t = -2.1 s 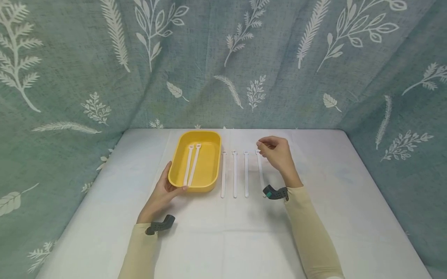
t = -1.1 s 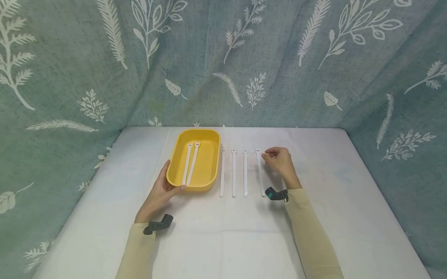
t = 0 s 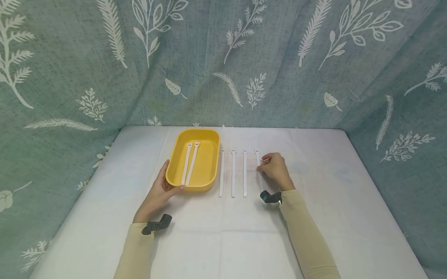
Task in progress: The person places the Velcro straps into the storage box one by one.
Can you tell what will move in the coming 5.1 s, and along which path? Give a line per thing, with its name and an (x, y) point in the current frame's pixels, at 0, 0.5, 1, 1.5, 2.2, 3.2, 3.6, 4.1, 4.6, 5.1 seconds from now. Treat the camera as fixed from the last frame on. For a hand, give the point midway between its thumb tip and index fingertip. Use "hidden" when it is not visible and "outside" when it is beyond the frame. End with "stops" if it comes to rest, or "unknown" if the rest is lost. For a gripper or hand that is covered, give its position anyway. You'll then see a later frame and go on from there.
white Velcro strap: (260, 173) (259, 172) (256, 171) (257, 171) (258, 172) (253, 163) (248, 159) (240, 153) (231, 150) (223, 146)
right hand: (252, 164) (251, 165) (250, 166) (250, 165) (250, 161) (246, 156) (241, 151) (233, 146) (224, 142) (216, 139)

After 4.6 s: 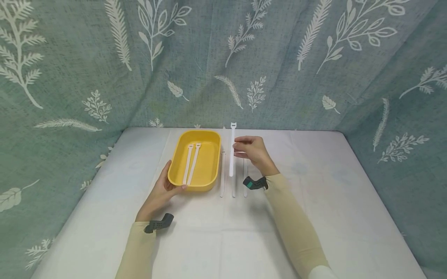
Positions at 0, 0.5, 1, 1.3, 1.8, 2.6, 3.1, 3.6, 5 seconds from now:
white Velcro strap: (232, 150) (224, 146) (217, 145) (214, 145) (207, 148) (203, 152) (201, 154) (200, 155) (199, 161)
right hand: (225, 143) (218, 140) (211, 139) (207, 140) (200, 142) (196, 146) (195, 148) (195, 149) (196, 154)

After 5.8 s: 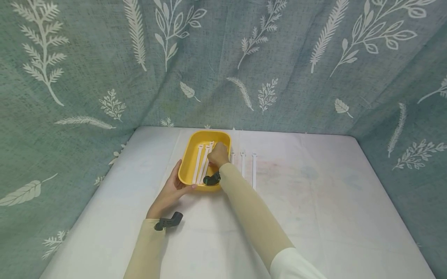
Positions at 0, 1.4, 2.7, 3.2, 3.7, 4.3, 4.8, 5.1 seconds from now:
right hand: (205, 156) (202, 145) (238, 143) (249, 148) (253, 153) (252, 159) (251, 162) (250, 164)

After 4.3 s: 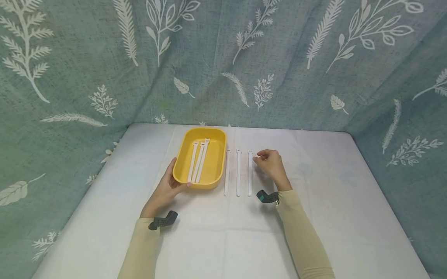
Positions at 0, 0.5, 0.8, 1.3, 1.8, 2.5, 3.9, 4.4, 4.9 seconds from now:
white Velcro strap: (250, 173) (250, 173) (250, 173) (250, 173) (250, 173) (248, 173) (246, 168) (244, 167) (241, 165)
right hand: (247, 157) (247, 160) (245, 162) (244, 164) (242, 165) (239, 166) (239, 159) (238, 158) (235, 155)

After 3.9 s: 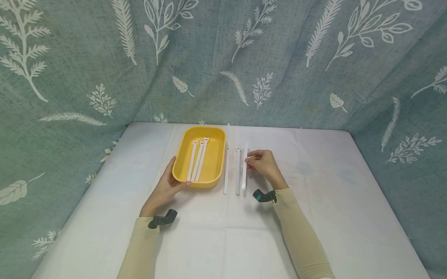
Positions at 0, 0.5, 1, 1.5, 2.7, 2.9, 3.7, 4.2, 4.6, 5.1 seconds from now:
white Velcro strap: (244, 167) (243, 165) (240, 163) (236, 158) (222, 147) (221, 146) (213, 145) (210, 148) (208, 151) (207, 153)
right hand: (238, 158) (237, 157) (234, 154) (230, 149) (216, 139) (214, 138) (206, 138) (204, 141) (202, 143) (201, 145)

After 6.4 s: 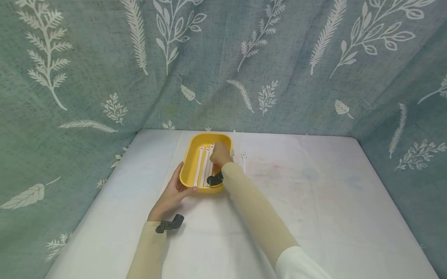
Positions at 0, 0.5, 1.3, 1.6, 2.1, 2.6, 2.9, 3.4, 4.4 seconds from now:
right hand: (207, 156) (206, 160) (201, 163) (201, 163) (200, 156) (204, 147) (208, 146) (225, 146) (242, 153)

